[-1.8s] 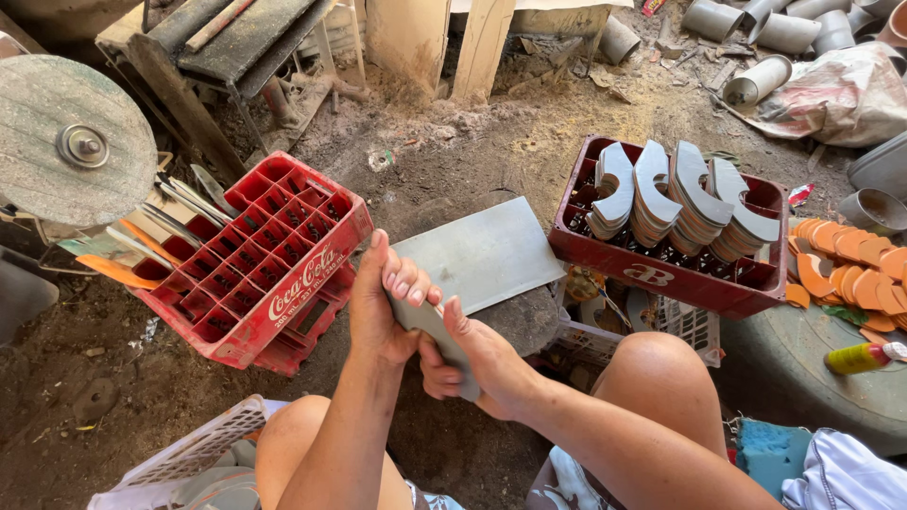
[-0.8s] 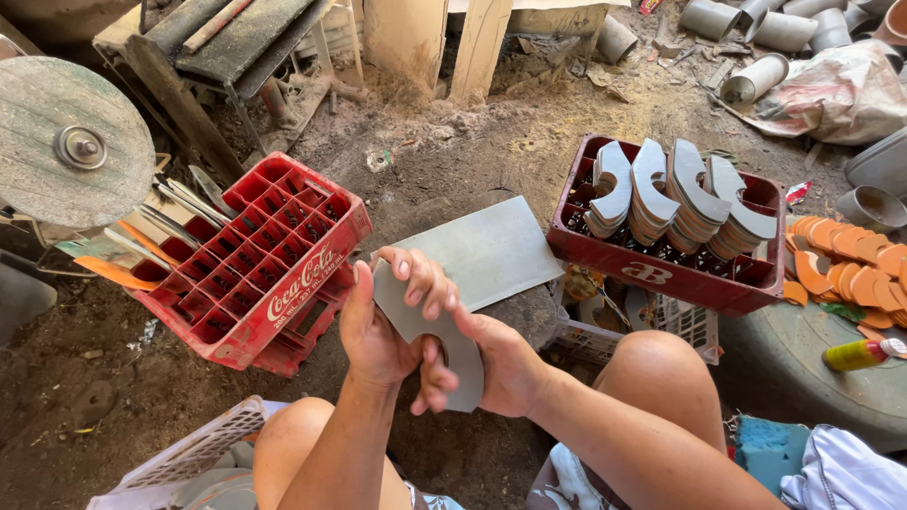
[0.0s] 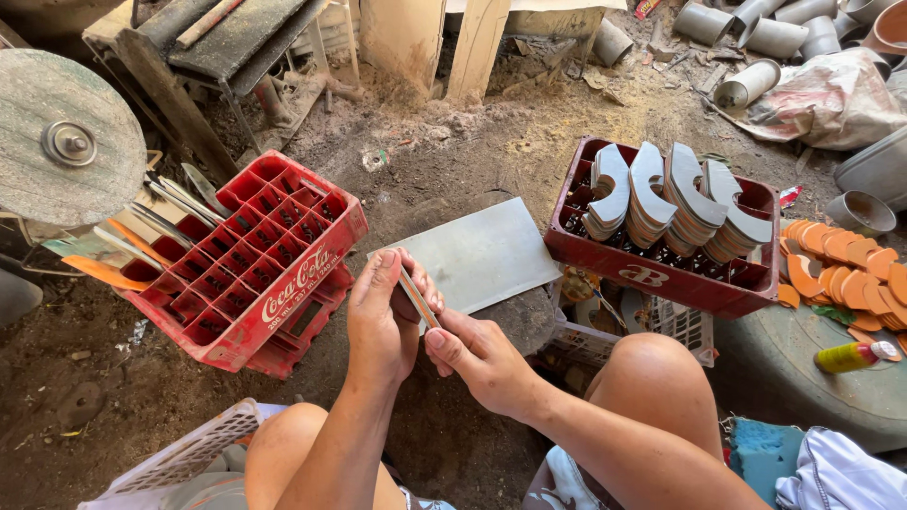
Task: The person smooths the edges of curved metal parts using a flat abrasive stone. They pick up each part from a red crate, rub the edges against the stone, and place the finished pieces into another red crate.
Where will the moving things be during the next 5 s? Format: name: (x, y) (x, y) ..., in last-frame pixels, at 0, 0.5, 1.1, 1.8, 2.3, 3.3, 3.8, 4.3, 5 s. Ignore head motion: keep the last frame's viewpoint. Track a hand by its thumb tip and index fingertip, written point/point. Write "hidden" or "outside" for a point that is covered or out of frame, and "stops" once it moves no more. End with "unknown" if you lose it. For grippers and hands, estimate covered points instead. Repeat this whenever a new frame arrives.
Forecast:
grey C-shaped layered piece: (418, 302) (425, 339) (489, 236) (651, 175) (657, 173) (636, 193) stops
left hand: (387, 254)/(409, 263) (392, 247)/(407, 291) (353, 245)/(387, 232) (406, 246)/(422, 237) (414, 253)/(426, 241) (232, 238)/(240, 252) (181, 201)/(153, 191) (194, 186)/(163, 181) (163, 145)/(143, 139)
right hand: (433, 331)/(434, 354) (411, 366)/(446, 366) (497, 280)/(514, 272) (633, 193)/(668, 191) (639, 194)/(668, 192) (365, 314)/(376, 272) (373, 358)/(374, 319) (401, 356)/(402, 317) (402, 352)/(401, 308)

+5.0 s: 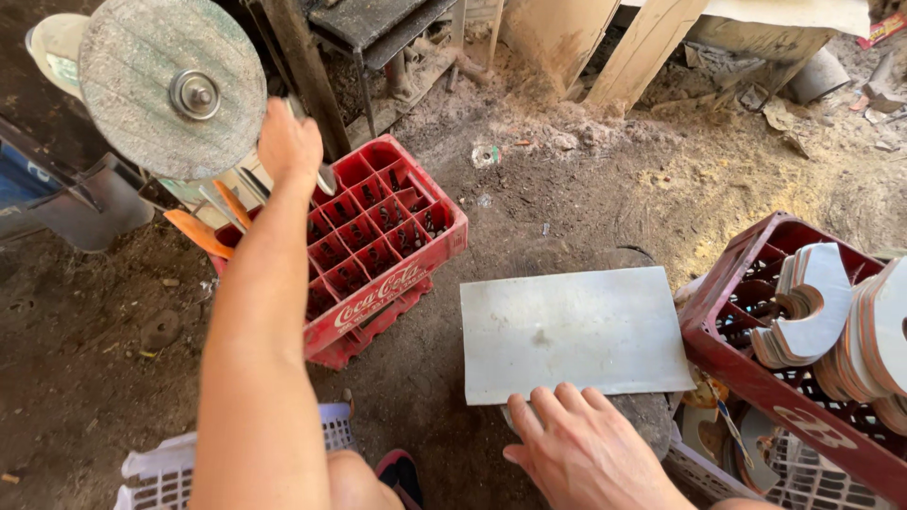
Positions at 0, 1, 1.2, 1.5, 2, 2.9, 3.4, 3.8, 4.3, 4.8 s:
dark stained C-shaped piece: (312, 153) (552, 447) (531, 425) (539, 390) (502, 406) (486, 412) (480, 428) (461, 437) (459, 430) (630, 378)
light grey C-shaped piece: (315, 156) (521, 447) (504, 426) (488, 419) (473, 425) (455, 403) (466, 420) (474, 434) (475, 426) (468, 440)
left hand: (304, 122)/(287, 113) (503, 400)/(556, 371) (482, 378)/(534, 367) (454, 342)/(474, 330) (458, 372)/(499, 356) (438, 393)/(477, 372) (422, 388)/(454, 371) (381, 386)/(448, 375) (386, 358)/(438, 361) (379, 346)/(443, 359)
right hand: (511, 463)/(519, 398) outside/(562, 467) (516, 495)/(553, 437) (521, 455)/(551, 412) (502, 476)/(530, 428) (485, 462)/(527, 447) (474, 493)/(514, 466) (457, 500)/(506, 475) (455, 497)/(505, 482) (597, 452)/(591, 431)

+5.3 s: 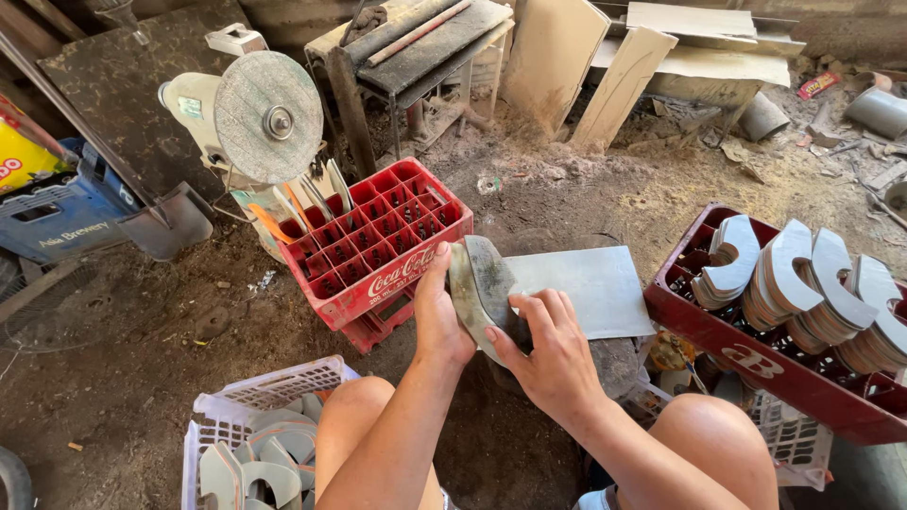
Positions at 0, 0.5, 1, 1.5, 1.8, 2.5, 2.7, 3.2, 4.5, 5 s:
dark stained C-shaped piece: (492, 289) (481, 288) (480, 296) (496, 282) (487, 282) (476, 283) (476, 283) (480, 290) (436, 312) (453, 313)
light grey C-shaped piece: (465, 295) (468, 291) (467, 298) (481, 314) (476, 310) (472, 295) hidden hidden (478, 311) (472, 318)
left hand: (437, 249)/(464, 245) (441, 253)/(474, 242) (433, 253)/(476, 248) (438, 244)/(464, 276) (447, 253)/(492, 233) (444, 254)/(482, 242) (437, 262)/(482, 244) (437, 268)/(484, 253) (389, 255)/(434, 246) (426, 246)/(469, 252)
right hand: (492, 333)/(514, 300) (480, 339)/(502, 310) (490, 353)/(498, 315) (506, 333)/(518, 298) (501, 337)/(511, 299) (493, 339)/(499, 298) (495, 339)/(499, 299) (497, 340)/(505, 305) (486, 386)/(496, 319) (479, 402)/(491, 337)

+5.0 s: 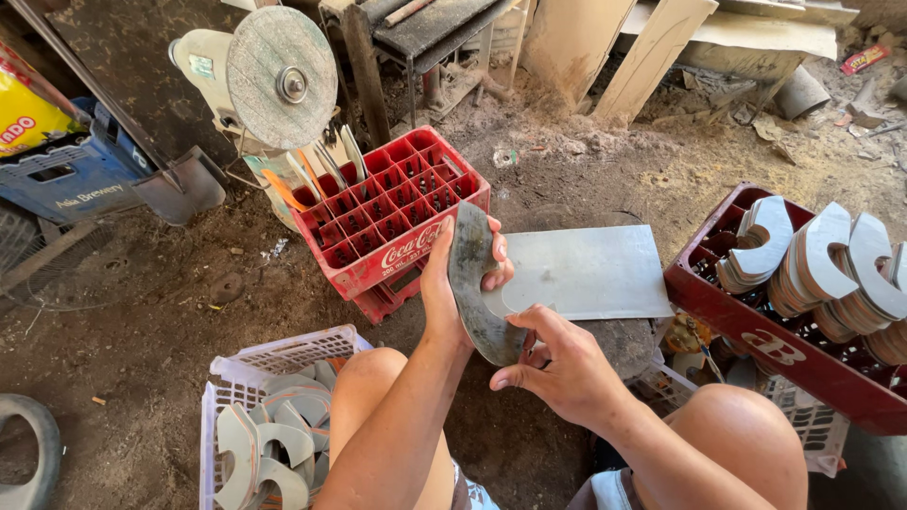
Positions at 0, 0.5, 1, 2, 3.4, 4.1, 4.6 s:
dark stained C-shaped piece: (469, 290) (466, 289) (471, 291) (495, 284) (488, 263) (403, 254) (484, 281)
light grey C-shaped piece: (489, 296) hidden hidden hidden hidden (500, 282) (534, 270)
left hand: (443, 220)/(488, 228) (461, 221)/(497, 227) (450, 216)/(491, 225) (463, 253)/(511, 246) (476, 244)/(496, 234) (366, 207)/(397, 203) (452, 212)/(494, 221)
right hand: (493, 382)/(507, 316) (514, 345)/(496, 304) (523, 341)/(497, 307) (491, 350)/(507, 307) (492, 299)/(518, 303) (506, 322)/(526, 306) (528, 326)/(551, 293)

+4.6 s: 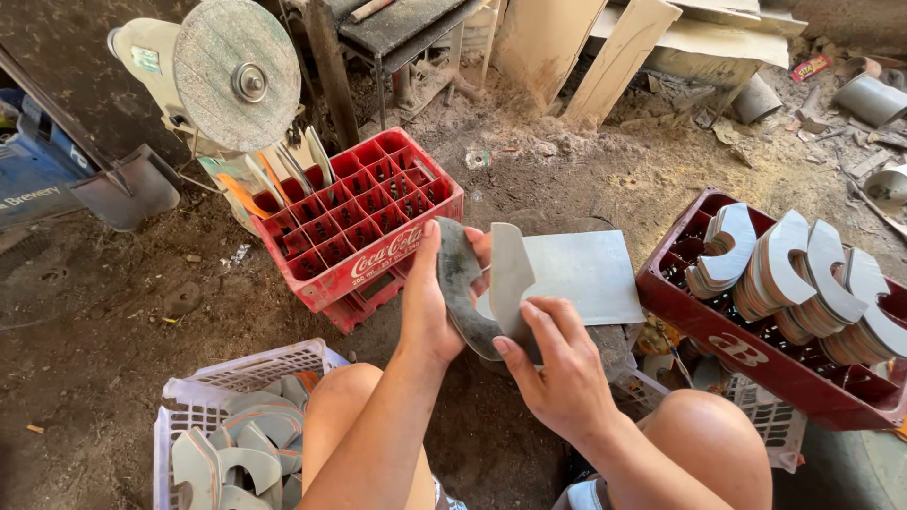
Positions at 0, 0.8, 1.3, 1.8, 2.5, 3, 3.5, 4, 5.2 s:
dark stained C-shaped piece: (458, 295) (479, 296) (479, 297) (482, 299) (482, 296) (434, 296) (437, 300) (437, 300) (474, 330)
light grey C-shaped piece: (509, 283) (490, 289) (490, 290) (490, 290) (491, 291) (436, 296) (439, 300) (438, 300) (478, 336)
left hand: (423, 223)/(467, 232) (453, 241)/(504, 246) (455, 242)/(504, 250) (459, 242)/(508, 249) (469, 252)/(511, 251) (405, 225)/(435, 225) (406, 232)/(438, 236) (409, 233)/(441, 238) (473, 251)/(465, 295)
right hand: (504, 341)/(526, 306) (487, 347)/(509, 311) (486, 348)/(508, 314) (485, 350)/(505, 315) (485, 347)/(503, 317) (488, 367)/(506, 294) (480, 371)/(492, 311) (478, 372)/(489, 321) (474, 359)/(499, 374)

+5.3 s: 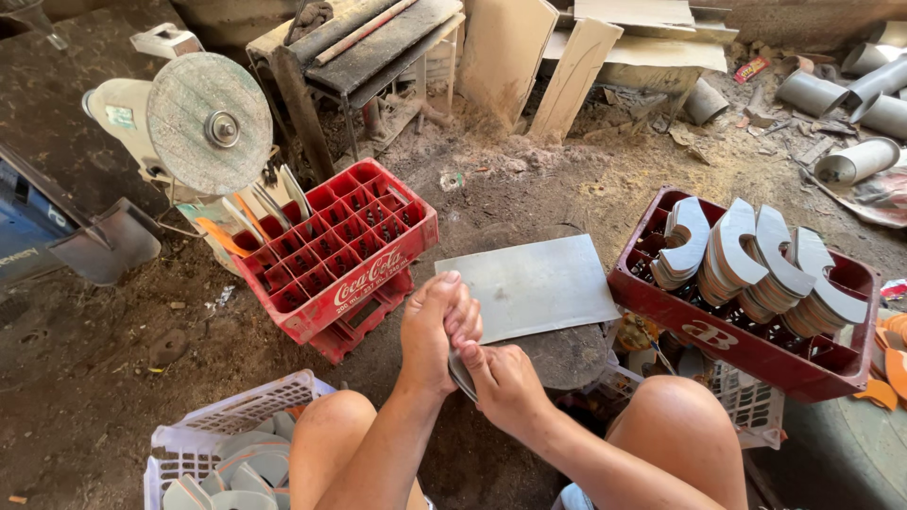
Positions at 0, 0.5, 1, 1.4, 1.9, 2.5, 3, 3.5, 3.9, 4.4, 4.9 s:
dark stained C-shaped piece: (456, 356) (438, 345) (441, 345) (449, 359) (457, 365) (449, 338) (472, 322) (472, 310) (464, 357) (472, 357) (481, 328)
light grey C-shaped piece: (459, 360) (440, 345) (448, 345) (452, 362) (460, 365) (453, 337) (478, 321) (479, 310) (469, 353) (477, 349) (489, 323)
left hand: (448, 274)/(443, 313) (422, 262)/(422, 300) (448, 279)/(452, 286) (453, 295)/(459, 304) (462, 292)/(469, 290) (421, 265)/(446, 280) (458, 278)/(473, 304) (446, 269)/(471, 288) (403, 268)/(434, 324) (384, 264)/(426, 307) (454, 269)/(463, 280)
right hand: (462, 349)/(474, 385) (442, 351)/(460, 365) (437, 380)/(472, 371) (438, 388)/(469, 386) (469, 359)/(486, 390) (449, 375)/(474, 374) (484, 356)/(488, 381) (500, 332)/(467, 352) (502, 329)/(489, 385) (506, 328)/(461, 383) (510, 330)/(473, 359)

